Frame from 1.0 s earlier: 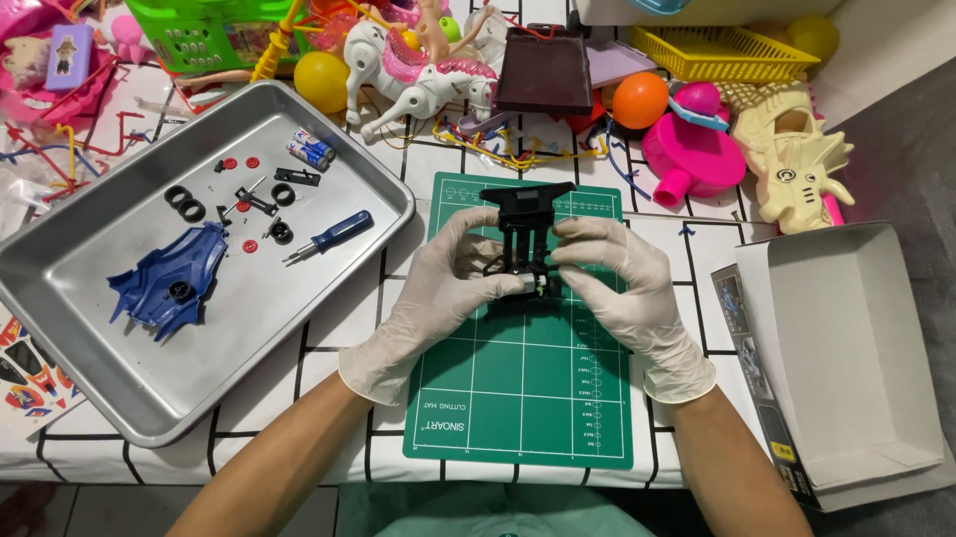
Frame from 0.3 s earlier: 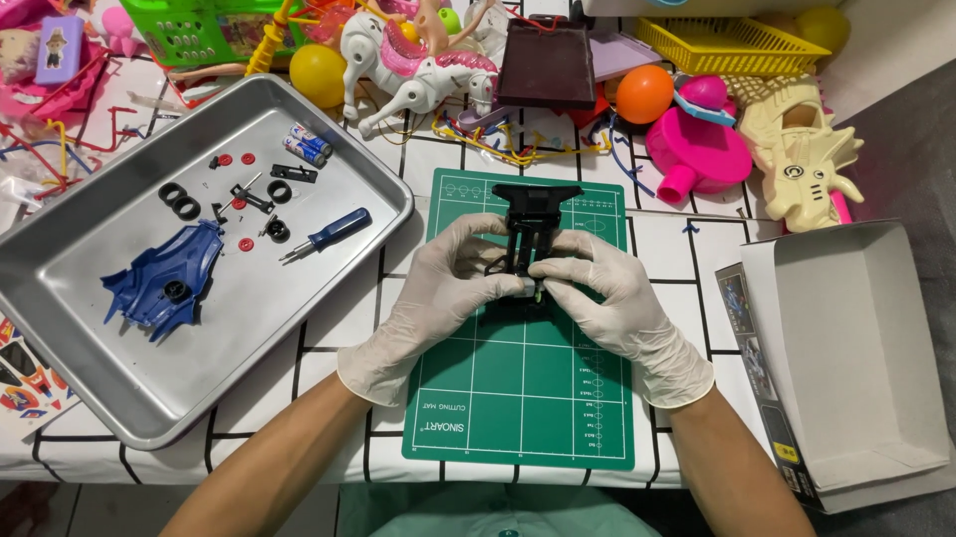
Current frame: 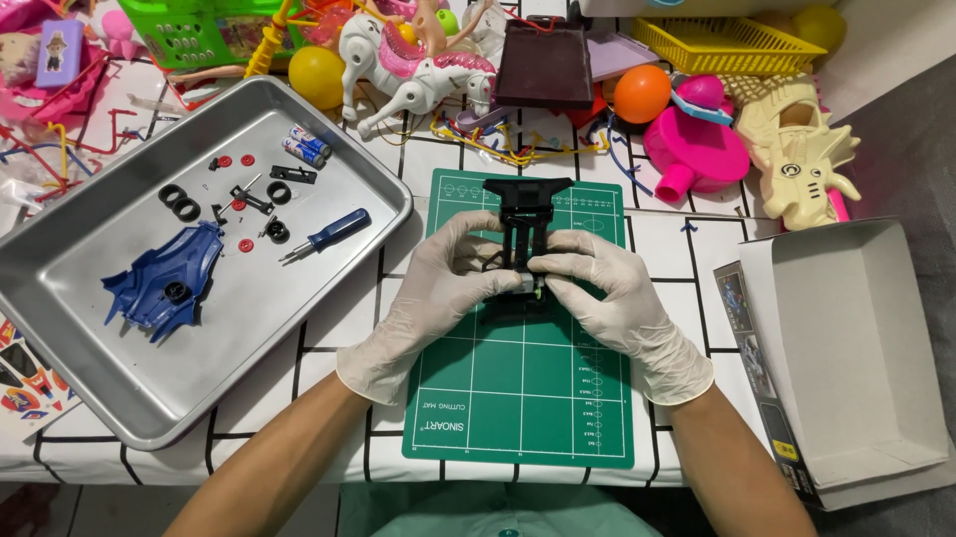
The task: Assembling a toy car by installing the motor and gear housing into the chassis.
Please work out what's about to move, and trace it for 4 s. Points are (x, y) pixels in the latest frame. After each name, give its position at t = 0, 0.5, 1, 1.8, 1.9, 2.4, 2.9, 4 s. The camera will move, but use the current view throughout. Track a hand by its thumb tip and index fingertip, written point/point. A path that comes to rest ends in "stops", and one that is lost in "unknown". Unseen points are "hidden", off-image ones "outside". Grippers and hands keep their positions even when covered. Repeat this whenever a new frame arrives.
left hand: (529, 280)/(512, 224) (522, 276)/(504, 221) (528, 280)/(511, 226) (522, 276)/(507, 225) (525, 276)/(509, 225) (526, 283)/(513, 230) (524, 278)/(511, 224) (499, 265)/(505, 233)
right hand: (552, 271)/(535, 262) (551, 267)/(536, 255) (546, 278)/(525, 267) (547, 274)/(526, 259) (546, 275)/(525, 261) (548, 283)/(522, 271) (549, 276)/(528, 261) (553, 262)/(555, 246)

